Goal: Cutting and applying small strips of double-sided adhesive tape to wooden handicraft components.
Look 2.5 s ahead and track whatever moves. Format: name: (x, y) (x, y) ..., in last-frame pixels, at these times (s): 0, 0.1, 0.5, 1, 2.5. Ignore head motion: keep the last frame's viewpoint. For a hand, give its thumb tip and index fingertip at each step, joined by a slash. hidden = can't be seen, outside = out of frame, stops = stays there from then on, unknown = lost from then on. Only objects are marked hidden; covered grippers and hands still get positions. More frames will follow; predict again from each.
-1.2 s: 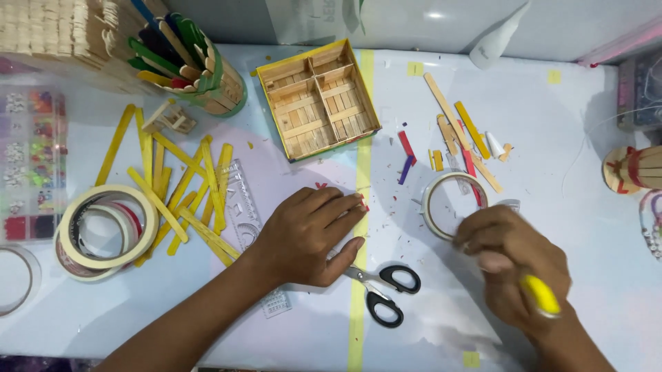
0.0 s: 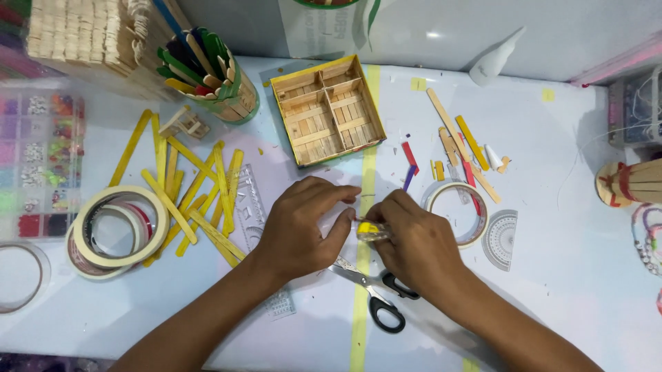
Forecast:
yellow craft knife: (371, 229) (393, 229) (453, 214) (452, 212) (445, 213)
small red wooden piece: hidden hidden (381, 220) (379, 228) (363, 218)
left hand: (348, 210)/(361, 190) (349, 211)/(359, 194) (376, 228)/(377, 225) (372, 224)/(373, 232) (357, 214)/(358, 224)
right hand: (380, 233)/(373, 220) (378, 221)/(378, 215) (386, 227)/(392, 232) (388, 227)/(383, 223) (395, 215)/(392, 209)

